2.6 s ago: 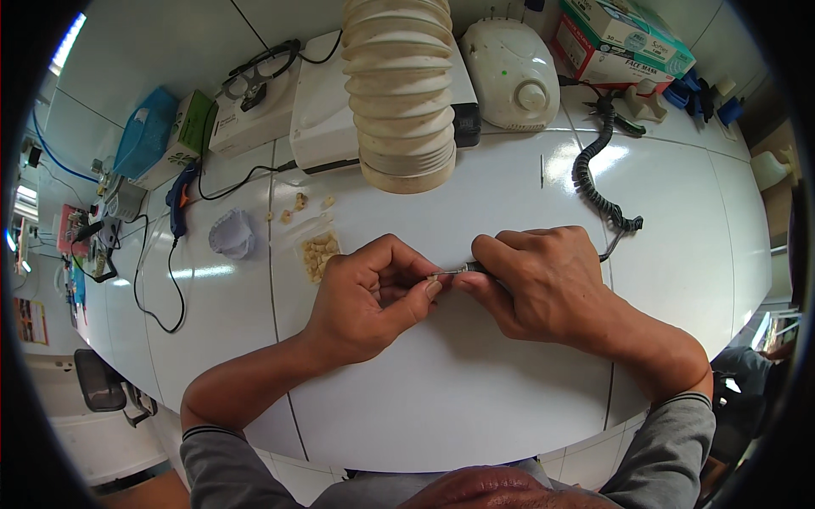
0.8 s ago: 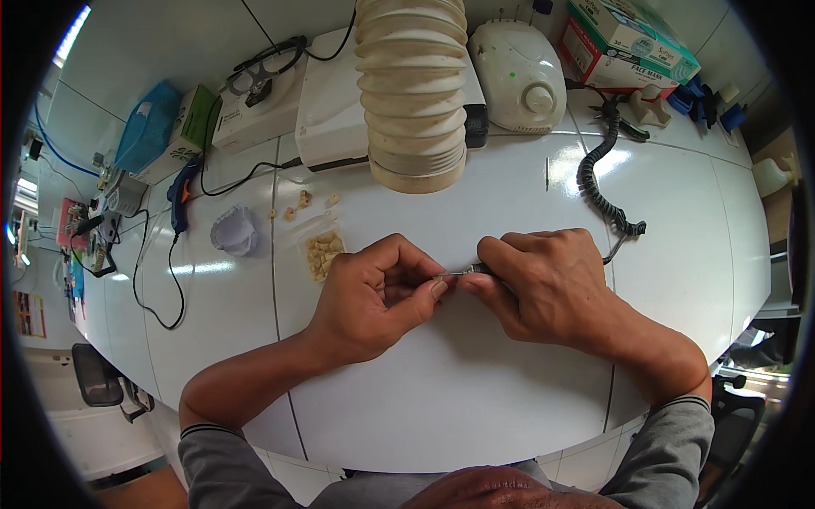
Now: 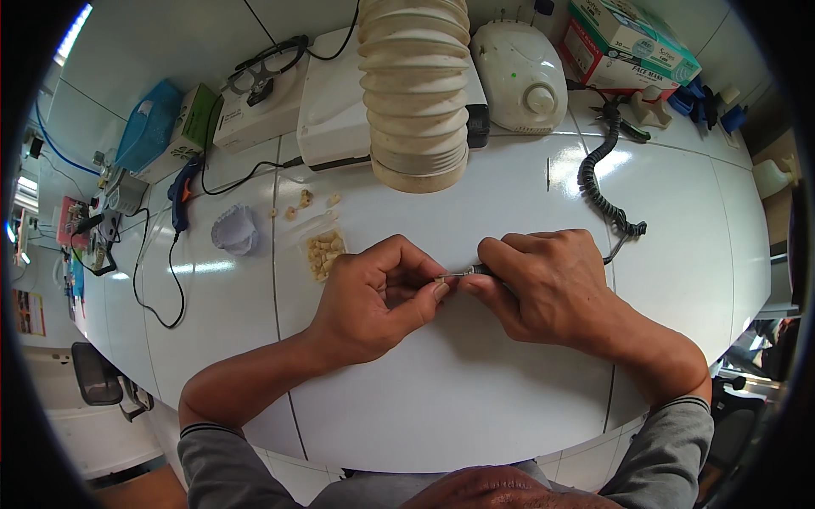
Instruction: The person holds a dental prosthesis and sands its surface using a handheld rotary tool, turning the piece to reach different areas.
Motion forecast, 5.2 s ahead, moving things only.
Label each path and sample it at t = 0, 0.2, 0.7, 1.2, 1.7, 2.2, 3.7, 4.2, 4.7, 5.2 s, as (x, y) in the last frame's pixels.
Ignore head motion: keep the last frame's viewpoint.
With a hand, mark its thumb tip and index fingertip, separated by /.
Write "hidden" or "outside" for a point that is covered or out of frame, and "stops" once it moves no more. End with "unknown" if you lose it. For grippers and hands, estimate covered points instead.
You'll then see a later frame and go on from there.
right hand: (468, 279)/(509, 275) (471, 276)/(513, 276) (468, 277)/(510, 275) (469, 279)/(510, 274) (473, 279)/(513, 272) (466, 297)/(510, 277) stops

